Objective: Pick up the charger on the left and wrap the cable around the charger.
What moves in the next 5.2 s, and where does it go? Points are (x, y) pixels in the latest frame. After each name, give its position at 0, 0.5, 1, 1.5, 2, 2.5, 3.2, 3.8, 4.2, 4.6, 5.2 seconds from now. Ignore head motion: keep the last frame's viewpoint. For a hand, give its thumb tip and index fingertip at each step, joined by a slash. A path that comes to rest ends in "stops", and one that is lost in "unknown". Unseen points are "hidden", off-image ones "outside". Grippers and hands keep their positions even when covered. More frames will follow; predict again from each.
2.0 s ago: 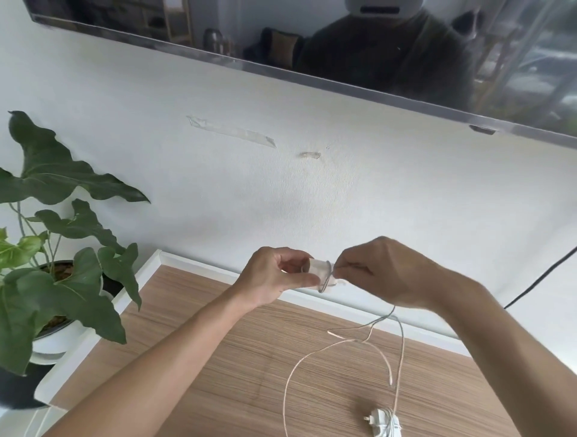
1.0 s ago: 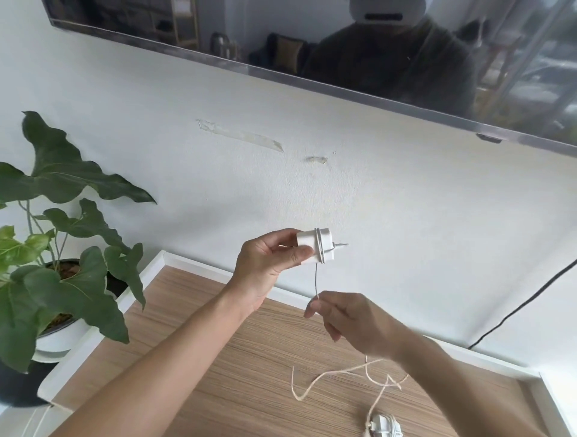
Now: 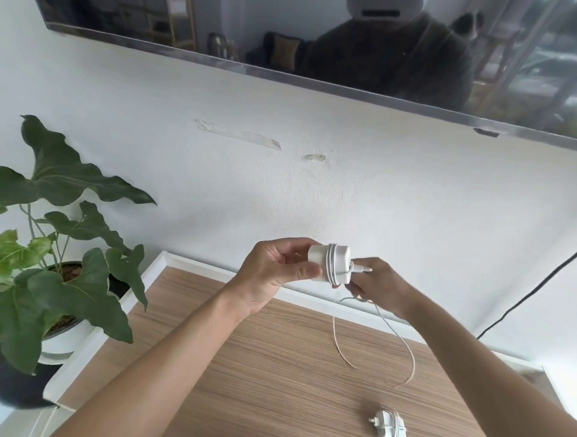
white charger with cable: (330, 264) (314, 252) (330, 285) (330, 257) (332, 262) (337, 279) (337, 288) (331, 266) (348, 313) (355, 288) (343, 276)
left hand: (317, 272)/(324, 252) (312, 261)/(307, 242) (325, 294)/(324, 276) (319, 272)/(319, 249) (322, 271)/(325, 245) (319, 279)/(330, 256) (324, 299)/(326, 274) (321, 272)/(318, 265) (331, 319)/(339, 294) (338, 297)/(344, 265) (328, 282)/(336, 261)
right hand: (339, 273)/(343, 292) (317, 305)/(319, 327) (349, 244)/(346, 255) (332, 281)/(327, 304) (343, 288)/(343, 305) (368, 233)/(365, 243) (385, 215)/(380, 227) (333, 301)/(326, 305) (370, 230)/(368, 242) (357, 270)/(356, 279) (350, 302)/(363, 320)

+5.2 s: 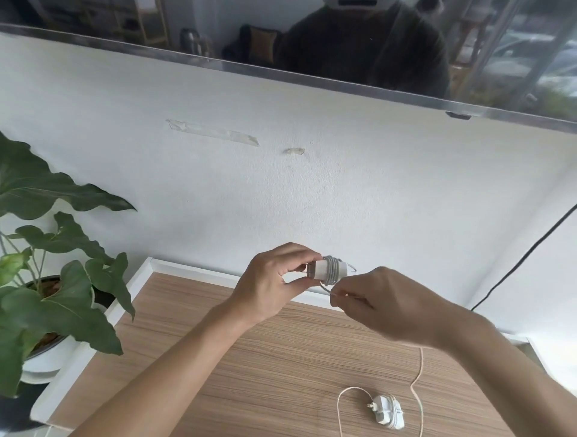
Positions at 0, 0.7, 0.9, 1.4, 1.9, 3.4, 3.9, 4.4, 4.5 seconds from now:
white charger with cable: (328, 269) (345, 272) (330, 247) (311, 266) (333, 275) (349, 282) (332, 253) (333, 264) (340, 272)
left hand: (315, 277)/(321, 254) (328, 284)/(332, 249) (316, 262)/(316, 232) (299, 272)/(306, 253) (316, 288)/(320, 257) (331, 293)/(336, 256) (323, 267)/(321, 239) (320, 274)/(324, 248) (326, 282)/(332, 256)
right hand: (335, 295)/(350, 311) (348, 253)/(343, 260) (317, 274)/(315, 297) (335, 284)/(332, 300) (364, 223)/(362, 231) (357, 235)/(363, 240) (334, 297)/(334, 317) (374, 263)/(368, 277) (373, 249)/(368, 262)

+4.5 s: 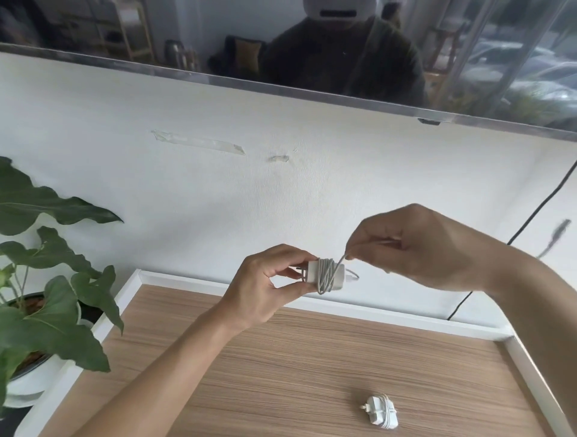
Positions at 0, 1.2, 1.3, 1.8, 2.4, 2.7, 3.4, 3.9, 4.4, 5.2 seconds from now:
white charger with cable: (325, 274) (310, 250) (311, 253) (329, 269) (337, 290) (350, 285) (347, 260) (335, 246) (324, 231) (312, 236)
left hand: (313, 284)/(318, 258) (304, 265)/(303, 240) (303, 266)/(303, 244) (316, 275)/(324, 253) (320, 294)/(330, 266) (331, 297)/(338, 261) (330, 275)/(329, 242) (324, 262)/(315, 236) (319, 247)/(306, 222) (306, 235)/(306, 232)
right hand: (355, 250)/(351, 262) (331, 297)/(335, 314) (332, 296)/(361, 314) (343, 260)/(341, 271) (346, 251)/(349, 249) (349, 246)/(351, 253) (345, 270)/(340, 277) (334, 281)/(336, 279) (337, 271)/(343, 270) (344, 249)/(336, 243)

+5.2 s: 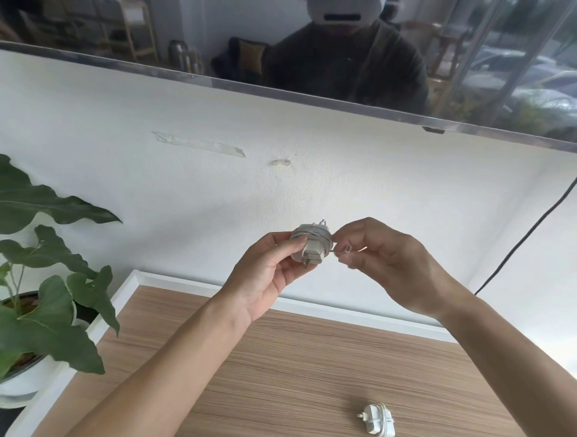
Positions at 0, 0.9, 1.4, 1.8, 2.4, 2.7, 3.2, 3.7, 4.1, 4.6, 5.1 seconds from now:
white charger with cable: (312, 243) (310, 246) (319, 245) (320, 245) (321, 237) (317, 236) (318, 232) (320, 234) (319, 241) (317, 236) (320, 234)
left hand: (306, 242)/(306, 238) (304, 236)/(294, 237) (316, 238)/(294, 252) (316, 237)/(307, 242) (317, 236)/(323, 244) (315, 232)/(315, 234) (320, 239)/(312, 214) (324, 249)/(319, 220) (322, 257)/(317, 225) (320, 251)/(316, 220) (310, 232)/(312, 220)
right hand: (345, 257)/(336, 252) (332, 250)/(321, 247) (340, 250)/(339, 252) (341, 249)/(335, 246) (340, 240)/(342, 242) (334, 241)/(335, 237) (340, 246)/(349, 219) (345, 248)/(355, 223) (342, 257)/(344, 238) (345, 246)/(338, 236) (344, 244)/(345, 239)

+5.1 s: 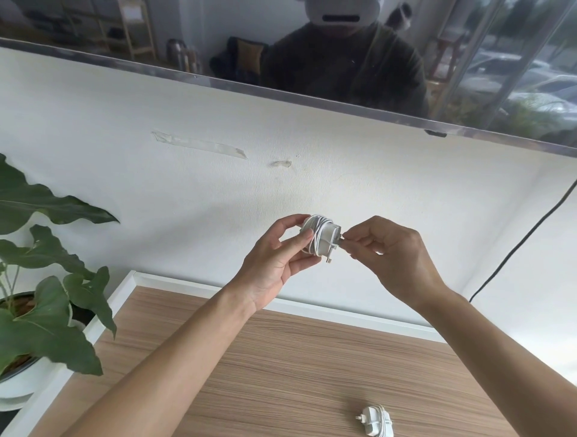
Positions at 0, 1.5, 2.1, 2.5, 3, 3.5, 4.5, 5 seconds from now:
white charger with cable: (321, 236) (339, 237) (338, 235) (337, 237) (328, 245) (322, 240) (327, 240) (329, 238)
left hand: (311, 234)/(314, 221) (320, 248)/(319, 234) (328, 255)/(322, 252) (326, 254)/(319, 247) (327, 270)/(321, 220) (322, 262)/(309, 219) (319, 263)/(316, 229) (331, 254)/(322, 241)
right hand: (346, 246)/(346, 241) (348, 240)/(348, 254) (345, 237)/(344, 245) (345, 240)/(343, 247) (339, 260)/(337, 246) (344, 259)/(346, 247) (352, 262)/(349, 249) (351, 259)/(349, 247)

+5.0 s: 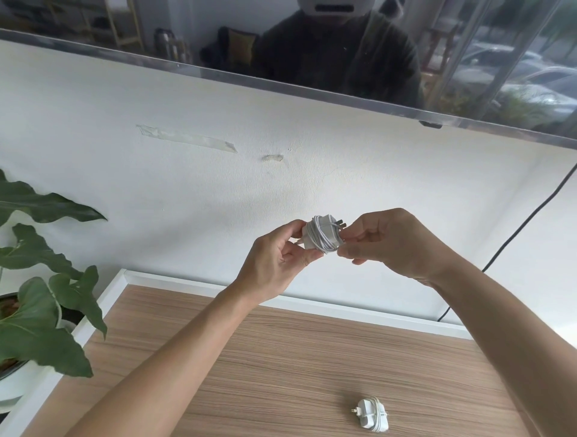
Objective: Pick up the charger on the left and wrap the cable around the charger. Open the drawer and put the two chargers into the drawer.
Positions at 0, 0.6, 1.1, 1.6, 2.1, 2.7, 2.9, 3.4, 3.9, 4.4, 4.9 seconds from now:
white charger with cable: (322, 234) (326, 236) (331, 281) (323, 366) (320, 398) stops
left hand: (325, 250)/(316, 237) (322, 256)/(316, 225) (330, 297)/(327, 274) (320, 381)/(315, 348) (320, 413)/(312, 382) (309, 418)/(304, 377) (303, 415)/(296, 378) outside outside outside outside
right hand: (344, 255)/(343, 243) (352, 221)/(353, 237) (350, 270)/(343, 270) (337, 362)/(333, 358) (331, 391)/(329, 387) (332, 388)/(332, 381) (345, 388)/(344, 382) (402, 434)/(400, 408) outside/(401, 416) outside/(400, 412) outside/(401, 412)

